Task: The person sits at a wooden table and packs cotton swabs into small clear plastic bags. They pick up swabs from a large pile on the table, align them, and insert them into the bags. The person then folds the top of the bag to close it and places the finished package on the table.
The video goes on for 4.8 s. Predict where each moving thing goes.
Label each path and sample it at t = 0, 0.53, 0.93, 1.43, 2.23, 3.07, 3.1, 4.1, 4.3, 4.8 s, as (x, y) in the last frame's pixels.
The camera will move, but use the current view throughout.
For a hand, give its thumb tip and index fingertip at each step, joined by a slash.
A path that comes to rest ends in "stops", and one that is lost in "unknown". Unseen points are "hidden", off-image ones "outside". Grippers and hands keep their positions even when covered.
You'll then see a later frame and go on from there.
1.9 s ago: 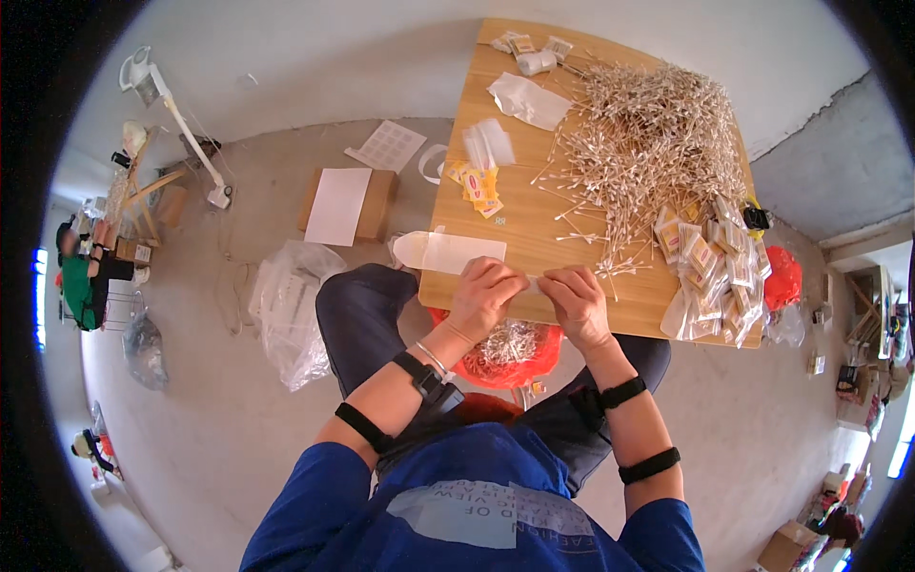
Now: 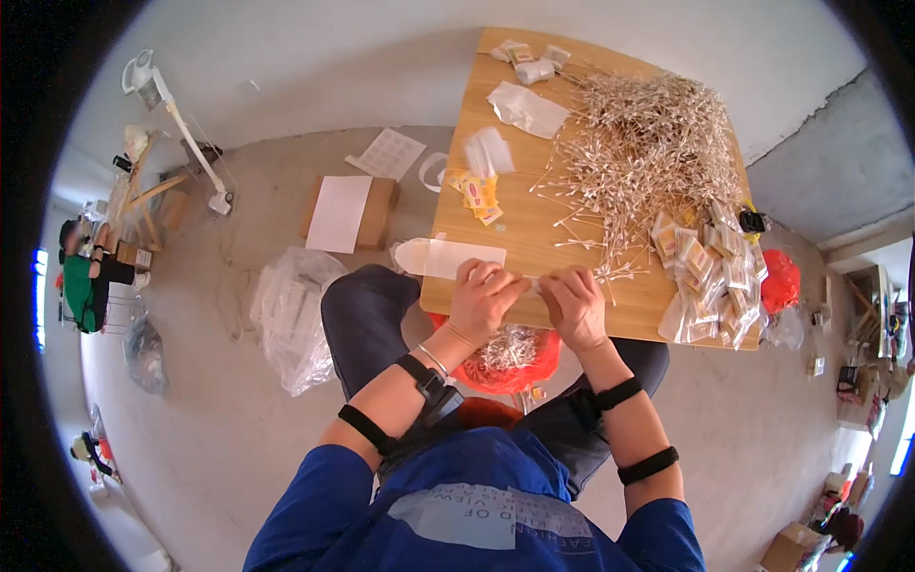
left hand: (513, 296)/(524, 283) (526, 286)/(520, 278) (525, 283)/(521, 277) (523, 302)/(521, 284) (523, 294)/(520, 282) (529, 288)/(529, 282) (530, 288)/(529, 283) (528, 280)/(531, 280) (529, 287)/(529, 279) (515, 298)/(527, 286)

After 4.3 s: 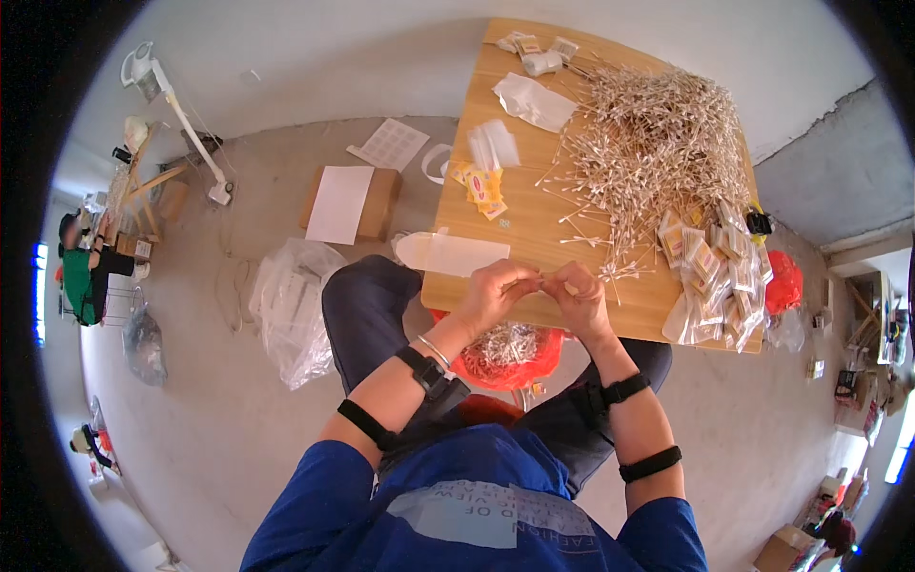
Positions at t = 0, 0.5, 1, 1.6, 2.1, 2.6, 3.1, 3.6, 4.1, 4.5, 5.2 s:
small clear plastic bag of cotton swabs: (540, 285) (538, 290) (528, 297) (517, 304) (517, 319) (526, 321) (545, 319) (546, 349) (546, 350) (547, 363) (549, 363)
left hand: (534, 285)/(535, 277) (520, 296)/(532, 284) (527, 279)/(525, 270) (516, 291)/(514, 281) (514, 293)/(509, 286) (526, 298)/(525, 291) (515, 293)/(522, 260) (544, 375)/(558, 356) (562, 391)/(570, 365) (561, 397)/(576, 377) (543, 398)/(556, 367)
right hand: (543, 286)/(546, 283) (555, 300)/(547, 280) (548, 292)/(548, 280) (540, 298)/(542, 287) (537, 302)/(538, 295) (555, 303)/(555, 296) (573, 283)/(565, 286) (538, 309)/(509, 303) (536, 319)/(512, 309) (540, 316)/(510, 314) (550, 325)/(521, 321)

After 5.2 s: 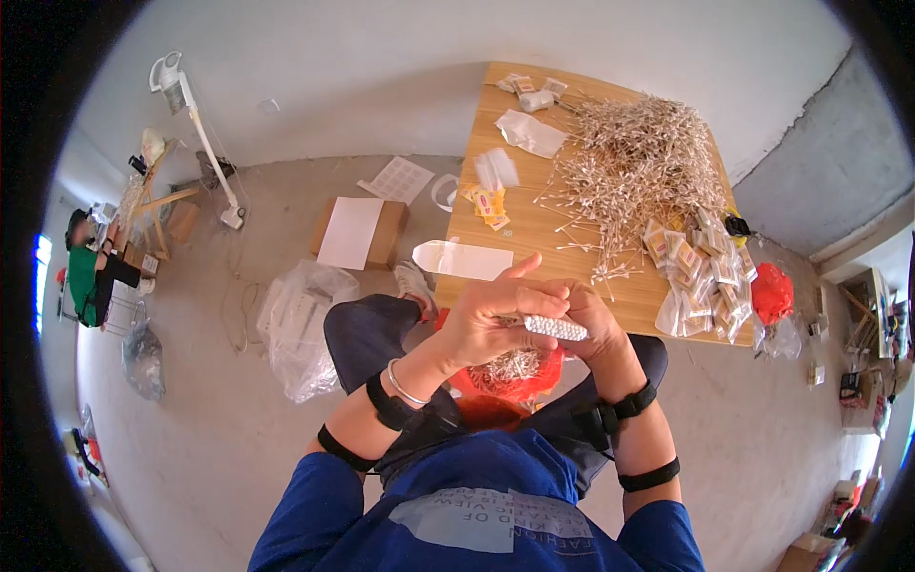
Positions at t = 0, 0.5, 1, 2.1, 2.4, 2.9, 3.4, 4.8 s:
small clear plastic bag of cotton swabs: (553, 325) (552, 324) (559, 320) (544, 324) (541, 330) (546, 331) (546, 329) (541, 294)
left hand: (550, 352)/(560, 318) (549, 351)/(554, 317) (543, 344)/(548, 312) (562, 349)/(571, 303) (558, 352)/(570, 328) (561, 358)/(580, 329) (545, 339)/(572, 320) (538, 295)/(536, 290)

